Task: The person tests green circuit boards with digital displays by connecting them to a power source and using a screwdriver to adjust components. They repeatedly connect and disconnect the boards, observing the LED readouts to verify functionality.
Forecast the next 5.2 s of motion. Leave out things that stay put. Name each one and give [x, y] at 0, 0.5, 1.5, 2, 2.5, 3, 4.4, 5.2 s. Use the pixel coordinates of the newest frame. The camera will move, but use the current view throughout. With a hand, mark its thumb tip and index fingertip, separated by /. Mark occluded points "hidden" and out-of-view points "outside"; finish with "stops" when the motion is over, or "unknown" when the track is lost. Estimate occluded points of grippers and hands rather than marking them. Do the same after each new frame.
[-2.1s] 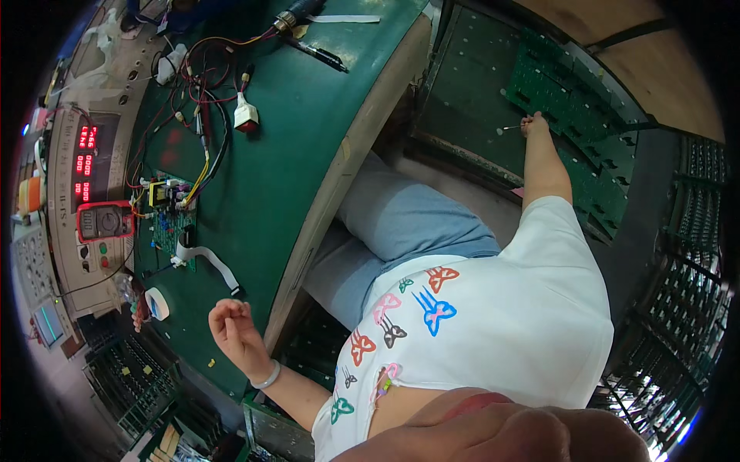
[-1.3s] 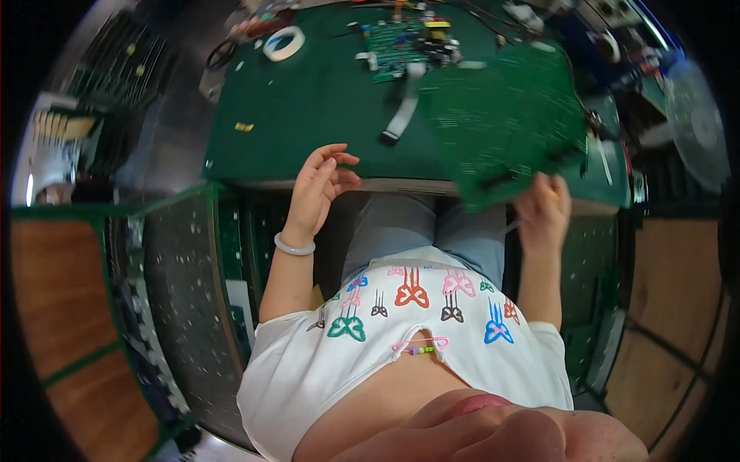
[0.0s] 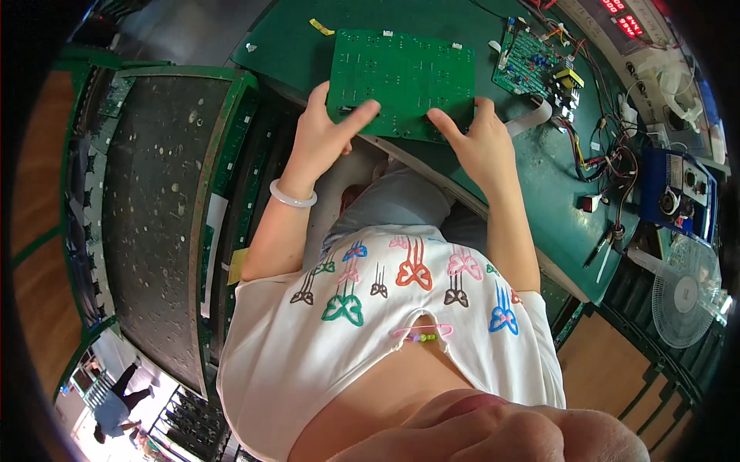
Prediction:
green display circuit board: [401, 84] [402, 83] [438, 86] [458, 99] [467, 97] [481, 106] [435, 84] [433, 83]
grey ribbon cable: [526, 120] [526, 120] [545, 104] [538, 106] [530, 108] [523, 109] stops
left hand: [370, 98]/[347, 86] [383, 118]/[338, 89] [428, 141]/[380, 56] [450, 136]/[420, 42] [455, 139]/[432, 46] [531, 77]/[489, 12] [402, 138]/[400, 127] [403, 138]/[402, 127]
right hand: [433, 111]/[479, 111] [427, 118]/[483, 112] [496, 132]/[496, 121] [490, 124]/[488, 117] [483, 123]/[482, 101] [586, 195]/[594, 193] [495, 122]/[496, 115] [488, 123]/[488, 118]

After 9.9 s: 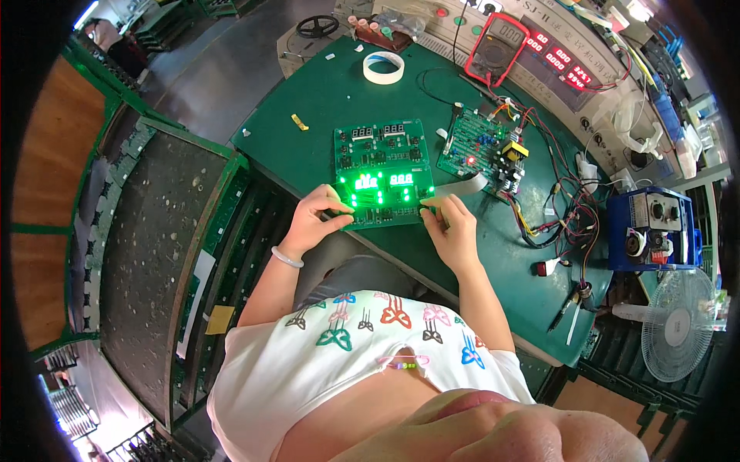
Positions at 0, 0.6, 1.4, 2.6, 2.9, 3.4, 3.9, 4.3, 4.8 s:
orange-handled screwdriver: hidden hidden hidden hidden hidden hidden hidden [474, 206] [484, 170]
right hand: [426, 213]/[427, 204] [426, 211]/[427, 202] [422, 210]/[428, 203] [428, 209]/[421, 204] [427, 209]/[422, 203] [419, 210]/[429, 207] [415, 207]/[435, 209] [453, 202]/[461, 198] [472, 164]/[479, 158]

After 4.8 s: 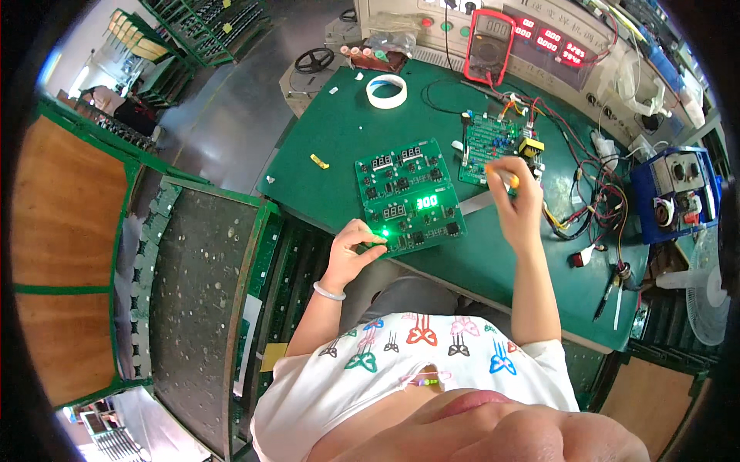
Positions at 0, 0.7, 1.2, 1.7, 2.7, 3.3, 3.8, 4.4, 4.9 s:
orange-handled screwdriver: [504, 177] [496, 186] [494, 188] [509, 215] [459, 237] [453, 243] [480, 250] hidden hidden
left hand: [385, 251]/[382, 241] [383, 255]/[383, 243] [385, 254]/[383, 243] [385, 251]/[382, 236] [399, 257]/[378, 214] [410, 254]/[406, 224] [410, 256]/[403, 225] [346, 212]/[339, 196] [349, 202]/[348, 192]
right hand: [491, 174]/[497, 166] [485, 182]/[489, 176] [484, 186]/[487, 178] [488, 202]/[493, 196] [451, 243]/[444, 216] [446, 245]/[436, 224] [473, 244]/[467, 222] [646, 201]/[654, 187] [647, 195]/[649, 181]

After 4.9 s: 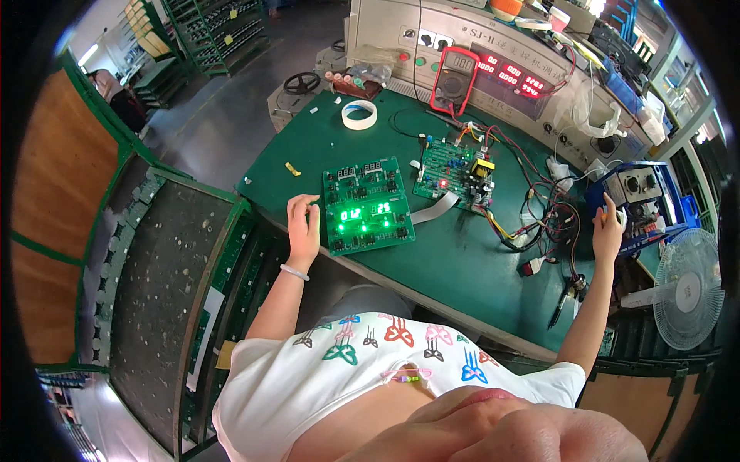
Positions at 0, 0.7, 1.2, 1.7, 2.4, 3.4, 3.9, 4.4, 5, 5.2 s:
orange-handled screwdriver: hidden hidden hidden hidden hidden hidden hidden hidden [437, 226] [422, 222]
left hand: [315, 206]/[316, 198] [321, 218]/[325, 209] [315, 218]/[319, 208] [318, 221]/[323, 209] [320, 221]/[326, 208] [320, 222]/[326, 209] [320, 228]/[327, 214] [326, 236]/[333, 218] stops
right hand: [602, 210]/[604, 197] [604, 213]/[605, 206] [637, 176]/[645, 187] [640, 181]/[641, 177] [639, 177]/[647, 179] [659, 170]/[660, 170] [660, 171]/[661, 167] [659, 164]/[664, 168] [419, 224]/[430, 210] [404, 220]/[414, 211]

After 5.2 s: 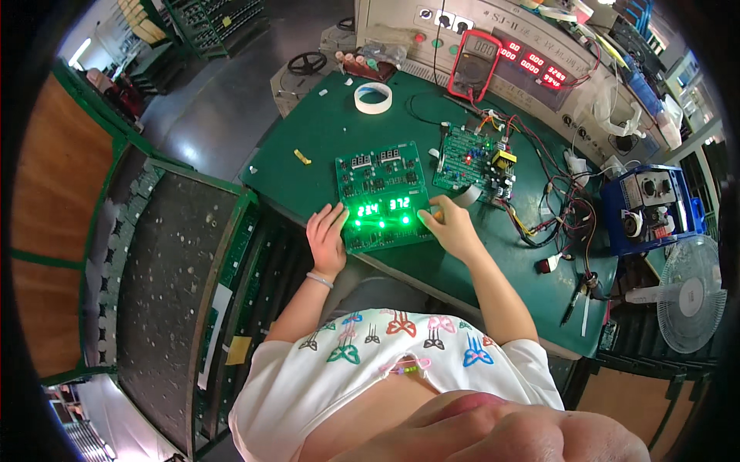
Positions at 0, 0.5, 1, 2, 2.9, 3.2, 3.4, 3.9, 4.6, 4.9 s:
green display circuit board: [384, 198] [385, 197] [383, 198] [384, 198] [388, 189] [403, 203] [399, 206] [403, 209] [384, 231] [404, 234]
orange-handled screwdriver: [439, 215] [442, 217] [440, 218] [465, 232] [455, 241] [452, 245] [443, 246] [449, 250] [455, 225] [478, 231]
grey ribbon cable: [465, 199] [465, 199] [465, 199] [465, 199] [465, 199] [467, 214] [463, 215] [459, 216] [465, 196] [446, 207]
left hand: [342, 231]/[346, 212] [342, 231]/[347, 212] [342, 234]/[346, 212] [335, 225]/[334, 203] [401, 239]/[407, 191] [416, 265]/[417, 209] [419, 272]/[418, 220] [418, 275]/[418, 218] [394, 318]/[380, 232] [410, 326]/[410, 248]
right hand: [421, 213]/[432, 203] [422, 216]/[431, 209] [421, 216]/[430, 208] [449, 228]/[454, 220] [535, 245]/[546, 249] [436, 239]/[441, 228] [428, 238]/[435, 235] [435, 240]/[432, 230] [433, 229]/[436, 218] [458, 209]/[455, 195]

